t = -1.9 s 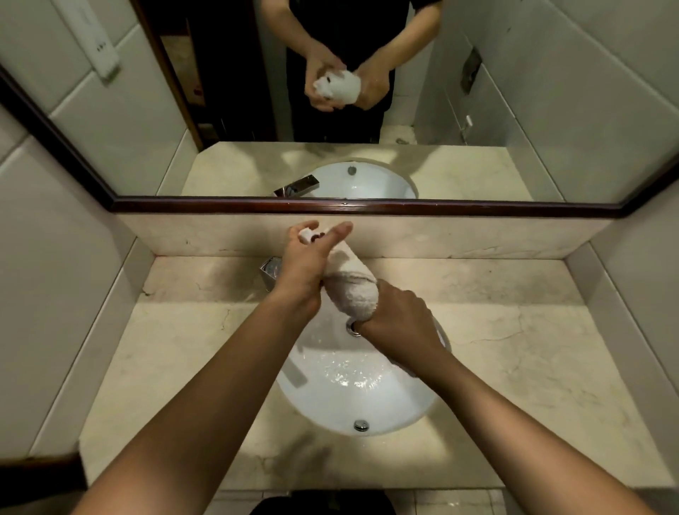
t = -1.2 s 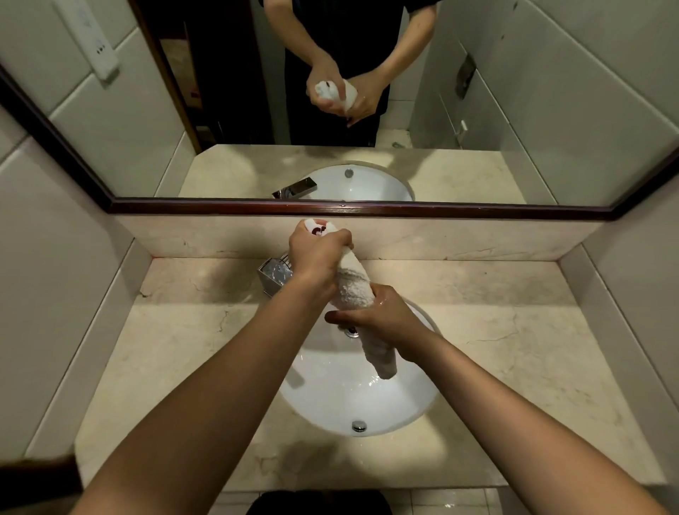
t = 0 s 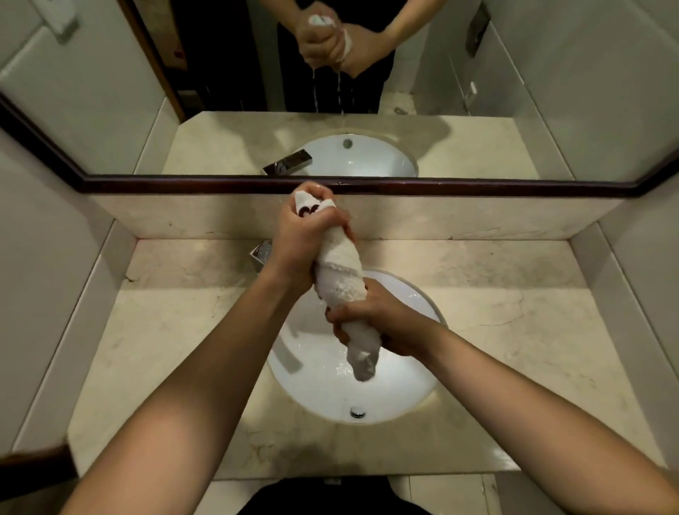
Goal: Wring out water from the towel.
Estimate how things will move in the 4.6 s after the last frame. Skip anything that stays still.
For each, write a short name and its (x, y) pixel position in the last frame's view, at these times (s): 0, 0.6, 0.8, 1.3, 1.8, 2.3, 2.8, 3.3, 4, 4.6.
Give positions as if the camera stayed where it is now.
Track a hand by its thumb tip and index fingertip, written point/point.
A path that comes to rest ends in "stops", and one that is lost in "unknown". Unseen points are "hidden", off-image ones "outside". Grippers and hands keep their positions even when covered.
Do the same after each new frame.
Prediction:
white towel with red flower logo: (341, 282) (346, 276) (345, 278) (338, 288) (336, 292) (328, 309) (342, 278) (342, 283) (344, 291) (340, 278)
left hand: (345, 222)/(331, 205) (341, 201)/(287, 216) (332, 225)/(315, 225) (325, 220)/(309, 214) (334, 219)/(320, 209) (323, 236)/(308, 236) (329, 201)/(290, 190) (339, 230)/(325, 217) (345, 233)/(336, 216) (345, 207)/(323, 189)
right hand: (328, 320)/(328, 302) (354, 311)/(365, 289) (354, 315)/(357, 289) (331, 331)/(337, 310) (334, 352)/(325, 326) (322, 365)/(327, 349) (326, 315)/(340, 282) (323, 322)/(333, 290) (334, 344)/(330, 319) (331, 329)/(337, 310)

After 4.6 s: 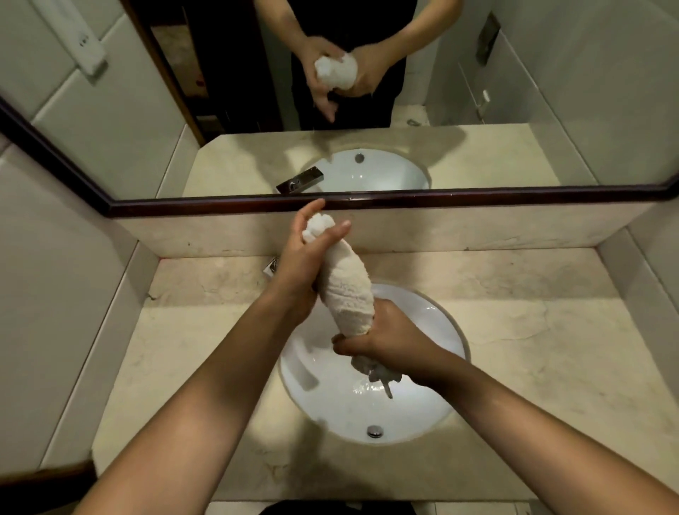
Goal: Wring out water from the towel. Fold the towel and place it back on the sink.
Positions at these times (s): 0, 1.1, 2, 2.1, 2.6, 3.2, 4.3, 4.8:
white towel with red flower logo: (348, 294) (351, 304) (356, 317) (354, 316) (359, 305) (359, 279) (328, 275) (347, 269)
left hand: (352, 224)/(330, 206) (367, 221)/(346, 237) (365, 229)/(353, 241) (358, 222)/(351, 240) (357, 258)/(353, 251) (347, 254)/(345, 250) (300, 220)/(309, 222) (265, 243)/(299, 236)
right hand: (340, 346)/(346, 327) (338, 348)/(346, 325) (351, 390)/(341, 361) (346, 388)/(339, 362) (350, 352)/(354, 322) (357, 320)/(384, 284) (353, 261)/(342, 238) (399, 210)/(386, 204)

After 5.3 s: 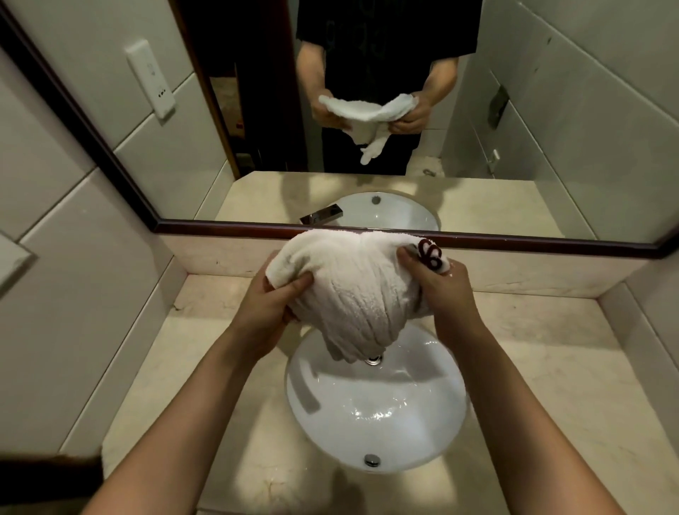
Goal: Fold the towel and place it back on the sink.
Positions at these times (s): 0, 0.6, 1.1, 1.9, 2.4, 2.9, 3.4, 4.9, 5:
white towel with red flower logo: (356, 289) (349, 297) (354, 304) (371, 307) (378, 300) (356, 320) (344, 290) (359, 257) (351, 256)
left hand: (311, 277)/(308, 253) (291, 247)/(290, 222) (272, 244)/(242, 180) (301, 323)/(269, 244) (370, 305)/(374, 295) (346, 255)/(351, 237) (321, 241)/(329, 223) (311, 253)/(276, 242) (306, 241)/(272, 229)
right hand: (400, 253)/(402, 259) (412, 295)/(415, 291) (442, 312)/(432, 295) (365, 253)/(366, 253) (394, 240)/(388, 229) (392, 239)/(398, 230) (383, 289)/(365, 302) (408, 220)/(411, 211) (403, 215)/(407, 204)

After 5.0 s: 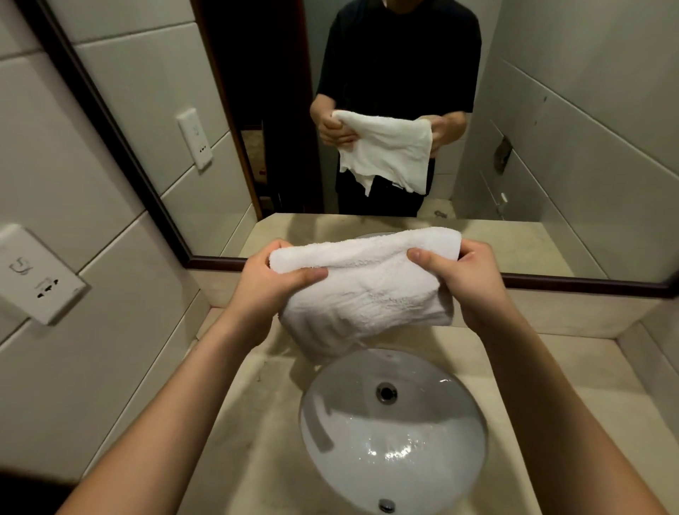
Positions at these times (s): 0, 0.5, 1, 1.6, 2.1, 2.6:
white towel with red flower logo: (366, 289) (346, 299) (356, 308) (258, 319) (234, 327) (234, 335)
left hand: (327, 275)/(299, 264) (312, 298)/(305, 269) (302, 274)/(307, 265) (223, 313)/(211, 287) (208, 316)/(197, 301) (224, 333)/(224, 318)
right hand: (411, 253)/(415, 244) (396, 257)/(393, 253) (393, 270)/(399, 261) (295, 304)/(293, 289) (264, 324)/(275, 310) (246, 329)/(255, 313)

